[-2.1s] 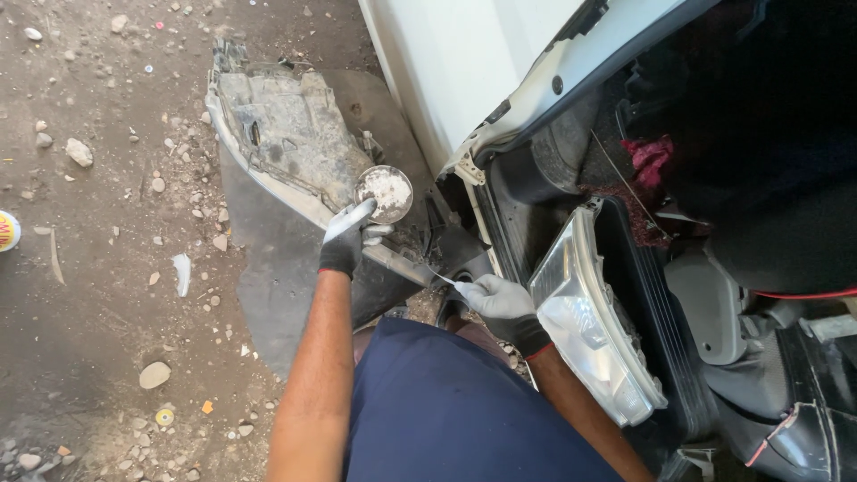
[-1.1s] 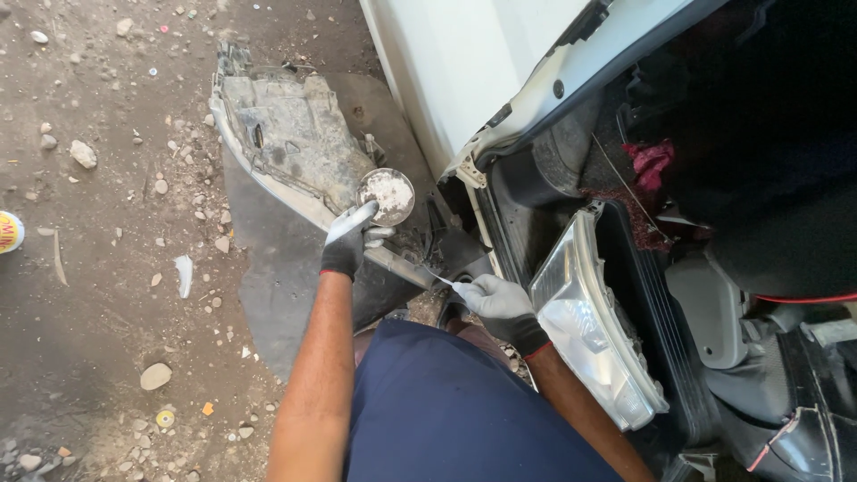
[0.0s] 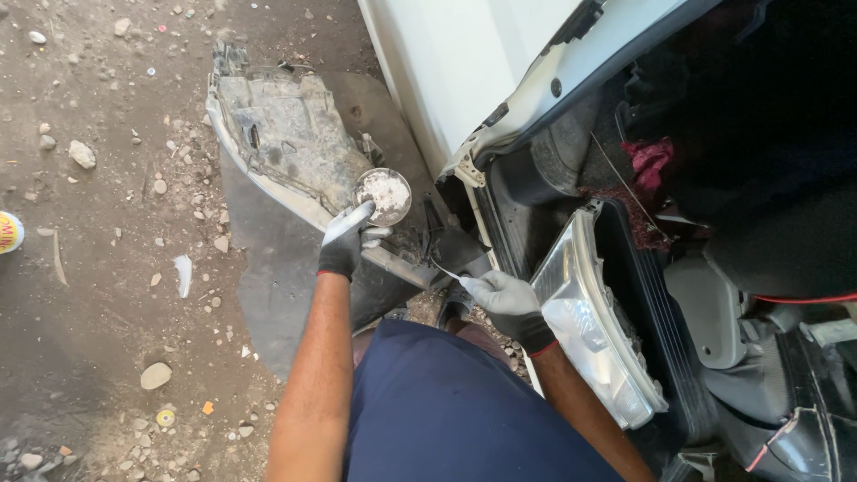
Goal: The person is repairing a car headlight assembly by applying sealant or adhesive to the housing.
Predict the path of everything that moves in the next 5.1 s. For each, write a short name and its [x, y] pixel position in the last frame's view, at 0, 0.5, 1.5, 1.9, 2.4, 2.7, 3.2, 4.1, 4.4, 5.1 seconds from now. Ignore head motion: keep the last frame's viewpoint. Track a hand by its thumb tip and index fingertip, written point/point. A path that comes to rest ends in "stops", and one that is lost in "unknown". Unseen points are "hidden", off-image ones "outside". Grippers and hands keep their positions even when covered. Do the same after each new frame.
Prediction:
small metal bowl of white powder: [383, 197] [385, 198] [387, 195] [388, 196] [388, 196] [389, 195] [394, 194] [347, 208] [334, 212] [333, 219]
small white glue bottle with thin nozzle: [470, 284] [460, 285] [461, 282] [462, 284] [462, 288] [464, 284] [476, 291] [536, 242] [558, 201] [555, 178]
left hand: [368, 204]/[375, 204] [372, 205]/[378, 203] [371, 204]/[379, 203] [372, 203]/[380, 202] [373, 203]/[380, 203] [374, 203]/[382, 202] [377, 202]/[385, 201] [338, 219]/[341, 217] [326, 225]/[333, 220] [327, 232]/[332, 225]
right hand: [465, 284]/[476, 294] [453, 285]/[468, 298] [453, 282]/[469, 294] [455, 284]/[467, 297] [458, 291]/[468, 302] [459, 288]/[466, 294] [476, 298]/[473, 292] [531, 250]/[527, 241] [551, 202]/[554, 196] [554, 173]/[555, 175]

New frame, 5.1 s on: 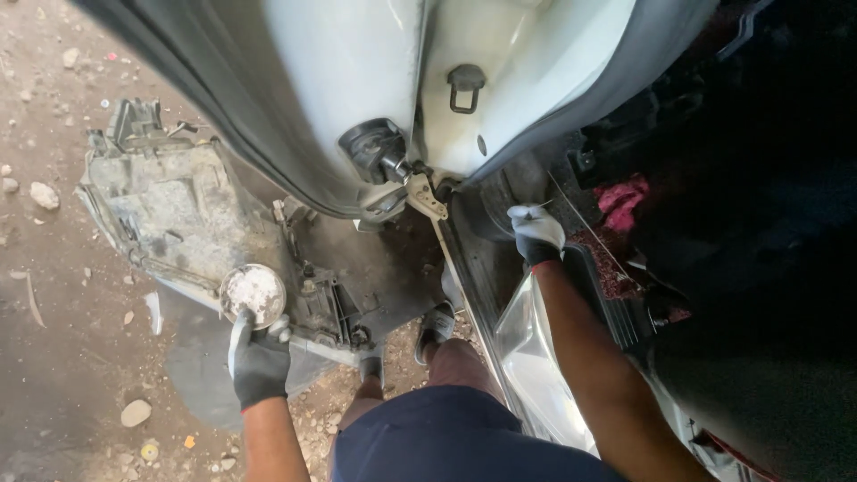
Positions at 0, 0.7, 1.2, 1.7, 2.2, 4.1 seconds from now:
small metal bowl of white powder: [253, 295] [255, 300] [258, 298] [266, 315] [239, 359] [248, 311]
small white glue bottle with thin nozzle: [518, 213] [516, 206] [502, 214] [438, 241] stops
left hand: [244, 313]/[254, 300] [247, 319]/[258, 306] [248, 319]/[259, 304] [252, 336]/[257, 322] [220, 372]/[235, 365] outside/[258, 466]
right hand: [513, 212]/[516, 211] [516, 204]/[518, 200] [507, 211]/[511, 203] [497, 234]/[506, 226] [436, 327]/[446, 312] [450, 403]/[456, 399]

